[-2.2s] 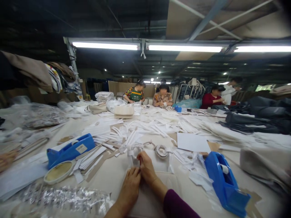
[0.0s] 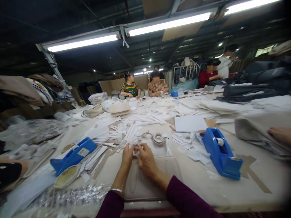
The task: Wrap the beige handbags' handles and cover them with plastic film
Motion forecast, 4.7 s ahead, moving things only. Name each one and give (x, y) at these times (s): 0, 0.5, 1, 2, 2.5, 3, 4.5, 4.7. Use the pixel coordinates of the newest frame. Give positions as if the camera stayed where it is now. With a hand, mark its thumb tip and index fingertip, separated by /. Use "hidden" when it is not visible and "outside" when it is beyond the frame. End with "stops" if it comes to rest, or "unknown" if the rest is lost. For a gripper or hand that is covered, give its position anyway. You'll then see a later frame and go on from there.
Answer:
left hand: (135, 144)/(134, 145) (154, 140)/(157, 137) (160, 145)/(162, 144) (159, 152)/(160, 152) (162, 151)/(161, 153) (164, 152)/(162, 139) (160, 147)/(161, 137) (160, 146)/(160, 136)
right hand: (142, 157)/(138, 154) (157, 153)/(156, 152) (167, 140)/(170, 134) unknown

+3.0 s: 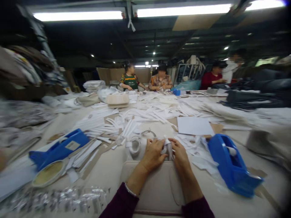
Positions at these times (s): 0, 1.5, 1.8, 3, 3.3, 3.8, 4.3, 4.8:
beige handbag with coiled straps: (154, 185) (151, 181) (151, 180) (146, 172) (158, 170) (160, 168) (160, 168) (156, 172)
left hand: (165, 156)/(164, 141) (161, 149)/(163, 138) (161, 148)/(162, 137) (162, 152)/(161, 138) (163, 148)/(159, 137) (166, 146)/(159, 136) (165, 146)/(159, 136) (164, 148)/(160, 138)

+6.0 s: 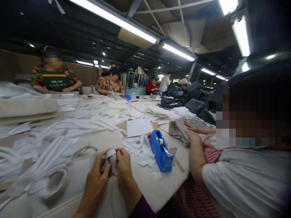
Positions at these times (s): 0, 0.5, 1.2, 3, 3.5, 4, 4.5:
beige handbag with coiled straps: (95, 204) (101, 199) (101, 202) (105, 189) (103, 193) (78, 217) (74, 216)
left hand: (110, 163)/(106, 152) (111, 163)/(106, 153) (111, 162)/(107, 152) (111, 163)/(106, 154) (111, 163)/(106, 154) (108, 170)/(107, 155) (107, 171)/(107, 155)
right hand: (118, 152)/(114, 152) (118, 153)/(114, 152) (119, 152)/(116, 151) (142, 123)/(144, 124) (141, 122)/(140, 122) unknown

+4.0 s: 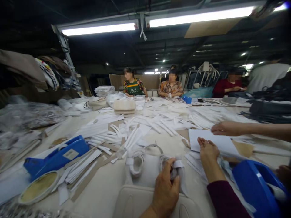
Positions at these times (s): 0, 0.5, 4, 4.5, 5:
beige handbag with coiled straps: (152, 207) (149, 202) hidden (168, 185) (159, 210)
white wrapping strip: hidden hidden (186, 99) (201, 137) hidden

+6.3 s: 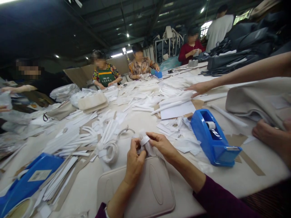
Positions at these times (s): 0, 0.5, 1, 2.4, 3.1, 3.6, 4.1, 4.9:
beige handbag with coiled straps: (137, 189) (137, 191) (136, 194) (120, 176) (125, 183) (123, 181) (122, 178) (133, 191)
left hand: (143, 151)/(143, 145) (145, 148)/(141, 143) (144, 144)/(139, 137) (141, 150)/(138, 146) (141, 153)/(142, 145) unknown
right hand: (148, 142)/(142, 135) (149, 145)/(146, 137) (145, 144)/(145, 139) (145, 145)/(146, 147) (148, 145)/(148, 148) unknown

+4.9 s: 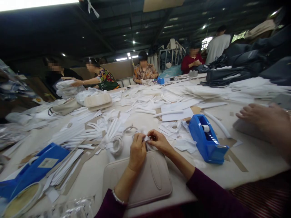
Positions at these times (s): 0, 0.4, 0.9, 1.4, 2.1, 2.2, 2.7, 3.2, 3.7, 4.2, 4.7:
left hand: (143, 141)/(147, 138) (143, 141)/(147, 138) (143, 141)/(146, 138) (141, 143)/(144, 139) (137, 141)/(138, 140) (138, 140)/(139, 139) (148, 140)/(147, 137) (149, 148)/(148, 136) (148, 149)/(149, 135) (147, 146)/(147, 135) (148, 142)/(148, 140)

